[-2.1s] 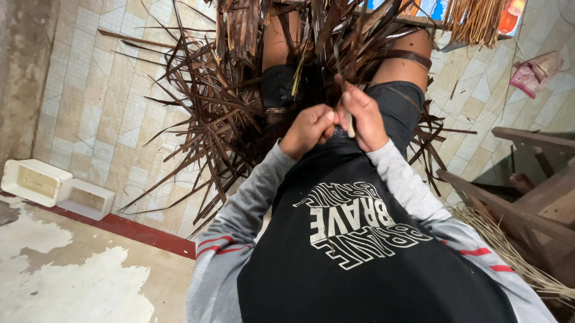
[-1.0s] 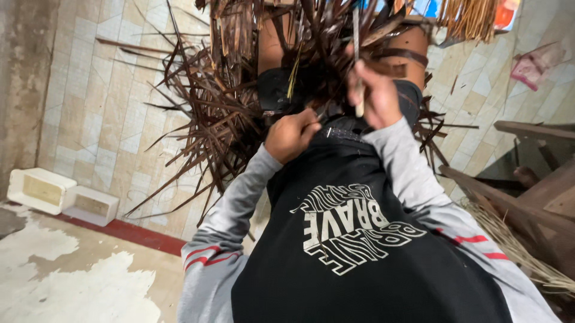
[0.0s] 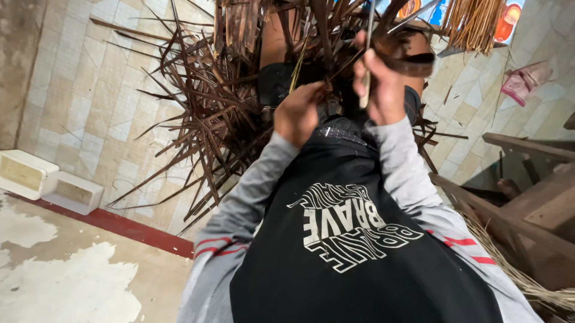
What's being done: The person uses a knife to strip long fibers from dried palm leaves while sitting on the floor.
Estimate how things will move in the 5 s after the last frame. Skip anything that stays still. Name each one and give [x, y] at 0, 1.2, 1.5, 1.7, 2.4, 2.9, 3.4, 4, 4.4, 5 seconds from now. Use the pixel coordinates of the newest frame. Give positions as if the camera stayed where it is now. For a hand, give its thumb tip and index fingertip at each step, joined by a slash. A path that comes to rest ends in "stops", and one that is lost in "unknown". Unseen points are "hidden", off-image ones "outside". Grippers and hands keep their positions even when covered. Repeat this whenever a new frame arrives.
small knife with pale handle: [367, 52] [338, 57] [329, 70] [333, 67] [362, 50] [370, 39] [366, 58] [379, 68] [376, 65] [345, 84]
thin palm leaf midrib: [358, 56] [335, 55] [351, 51] [352, 48] [352, 45] [363, 46] [366, 45] [365, 54] [365, 47] [374, 52]
left hand: [318, 94]/[321, 84] [313, 89]/[319, 77] [320, 76]/[323, 72] [317, 78]/[321, 73] [313, 84]/[312, 74] [319, 92]/[320, 92] [319, 80]/[319, 72] [312, 87]/[316, 83] [313, 87]/[314, 86] [337, 89]/[337, 85]
right hand: [363, 55]/[355, 37] [336, 62]/[325, 44] [330, 79]/[323, 64] [334, 74]/[328, 77] [362, 54]/[347, 29] [368, 34]/[366, 21] [378, 54]/[354, 36] [373, 79]/[358, 54] [381, 56]/[359, 37] [349, 88]/[340, 63]

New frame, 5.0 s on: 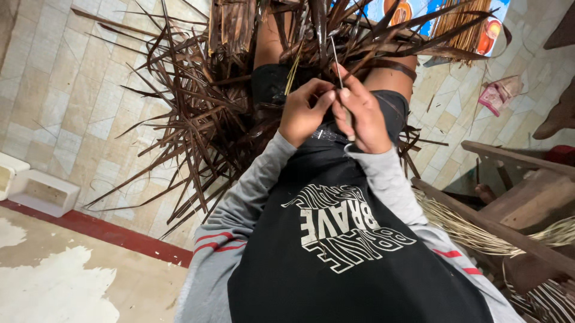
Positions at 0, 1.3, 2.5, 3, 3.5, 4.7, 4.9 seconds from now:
small knife with pale handle: [341, 86] [351, 104] [429, 61] [381, 75] [386, 69] [389, 82] [363, 111]
thin palm leaf midrib: [370, 56] [395, 54] [392, 55] [384, 57] [382, 63] [385, 75] [401, 60]
left hand: [333, 91]/[333, 87] [348, 98]/[353, 96] [342, 112]/[341, 118] [338, 101]/[345, 110] [343, 105]/[351, 115] [347, 113]/[354, 124] [349, 108]/[354, 119]
right hand: [346, 90]/[337, 65] [352, 111]/[348, 87] [420, 52]/[416, 25] [380, 83]/[367, 59] [386, 82]/[362, 63] [392, 94]/[378, 63] [370, 119]/[360, 85]

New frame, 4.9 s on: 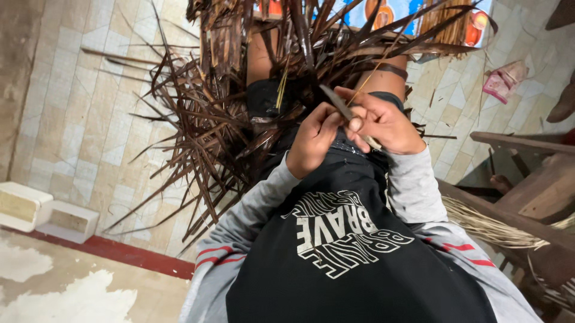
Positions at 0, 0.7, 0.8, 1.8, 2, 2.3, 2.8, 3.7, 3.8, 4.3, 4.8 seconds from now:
small knife with pale handle: [349, 115] [394, 87] [410, 73] [367, 113] [400, 83] [435, 68] [368, 105] [386, 93] [398, 90] [386, 95] [354, 100]
thin palm leaf midrib: [379, 63] [395, 73] [396, 74] [391, 67] [399, 69] [404, 82] [395, 57] [404, 65] [400, 75] [402, 69] [384, 61]
left hand: [335, 114]/[343, 123] [341, 121]/[347, 128] [341, 127]/[344, 133] [337, 119]/[346, 132] [339, 127]/[346, 139] [337, 137]/[338, 147] [358, 106]/[366, 103] [346, 122]/[354, 113] [343, 126]/[351, 116] [335, 125]/[343, 116] [344, 90]/[350, 85]
right hand: [356, 122]/[343, 91] [404, 90]/[382, 63] [415, 80]/[397, 55] [373, 120]/[360, 108] [403, 90]/[388, 63] [433, 76]/[425, 48] [372, 117]/[378, 76] [386, 101]/[383, 70] [402, 91]/[402, 59] [383, 107]/[384, 67] [353, 108]/[356, 76]

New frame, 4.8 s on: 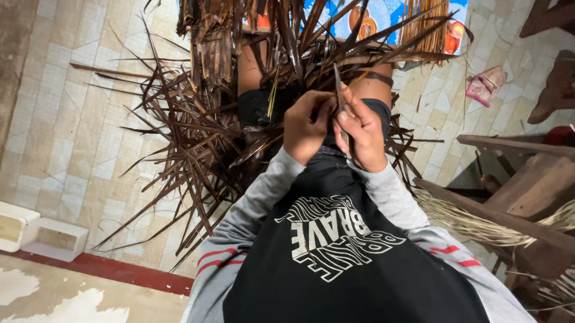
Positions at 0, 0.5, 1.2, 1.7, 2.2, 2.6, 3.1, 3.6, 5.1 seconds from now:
small knife with pale handle: [341, 108] [377, 94] [360, 103] [340, 103] [336, 117] [358, 96] [376, 88] [401, 73] [364, 93]
thin palm leaf midrib: [368, 70] [370, 76] [351, 82] [355, 73] [352, 81] [360, 93] [368, 88] [381, 80] [362, 87]
left hand: [332, 99]/[337, 94] [316, 115]/[319, 114] [316, 113]/[323, 108] [317, 114]/[323, 110] [320, 115]/[328, 109] [319, 121]/[328, 114] [323, 120]/[334, 109] [329, 117]/[338, 111] [313, 116]/[324, 106]
right hand: [341, 115]/[343, 85] [373, 102]/[378, 66] [362, 116]/[361, 75] [344, 111]/[334, 86] [339, 122]/[333, 93] [358, 104]/[346, 80] [374, 96]/[366, 74] [398, 81]/[390, 56] [366, 99]/[354, 88]

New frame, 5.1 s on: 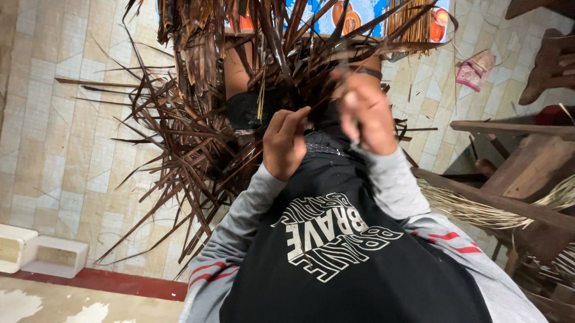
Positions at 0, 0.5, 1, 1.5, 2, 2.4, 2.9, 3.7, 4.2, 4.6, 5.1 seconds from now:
small knife with pale handle: [349, 92] [322, 113] [321, 117] [343, 96] [368, 81] [356, 80] [355, 87] [356, 93] [400, 51] [345, 98] [331, 111]
thin palm leaf midrib: [346, 85] [338, 93] [333, 91] [335, 88] [353, 80] [345, 83] [343, 84] [343, 83] [351, 75] [335, 73] [330, 105]
left hand: [300, 118]/[310, 107] [305, 113]/[313, 108] [302, 116]/[310, 110] [293, 120]/[300, 113] [312, 104]/[315, 96] [316, 103]/[324, 95] [316, 106]/[319, 99] [307, 108]/[314, 102] [301, 116]/[309, 109] [291, 113]/[297, 107] [298, 114]/[303, 109]
right hand: [352, 97]/[339, 87] [327, 123]/[320, 89] [324, 123]/[318, 92] [347, 100]/[340, 68] [370, 87]/[357, 62] [359, 90]/[354, 61] [351, 91]/[350, 71] [352, 97]/[348, 62] [406, 46]/[392, 27] [346, 102]/[355, 66] [334, 108]/[330, 78]

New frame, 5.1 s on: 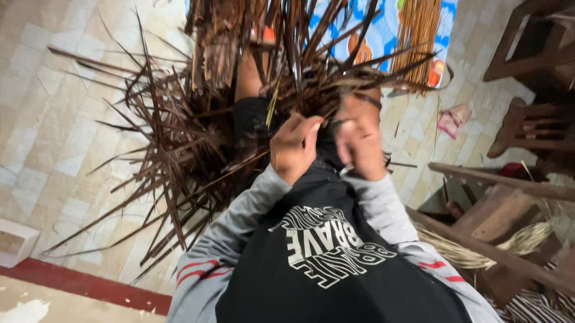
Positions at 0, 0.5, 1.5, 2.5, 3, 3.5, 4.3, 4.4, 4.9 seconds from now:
small knife with pale handle: [345, 124] [333, 128] [382, 116] [404, 102] [390, 107] [371, 123] [333, 133] [335, 129] [345, 127]
thin palm leaf midrib: [346, 118] [342, 112] [361, 86] [400, 83] [393, 89] [379, 98] [295, 113] [309, 114] [330, 107]
left hand: [315, 121]/[320, 118] [315, 123]/[318, 120] [300, 115]/[303, 112] [294, 121]/[295, 120] [304, 120]/[305, 121] [313, 119]/[320, 115] [311, 108]/[312, 103] [314, 113]/[316, 105] [310, 119]/[315, 109]
right hand: [349, 122]/[350, 93] [335, 130]/[330, 131] [383, 110]/[378, 79] [407, 103]/[408, 70] [391, 109]/[383, 77] [375, 119]/[360, 90] [334, 134]/[326, 107] [337, 127]/[331, 101] [349, 125]/[342, 97]

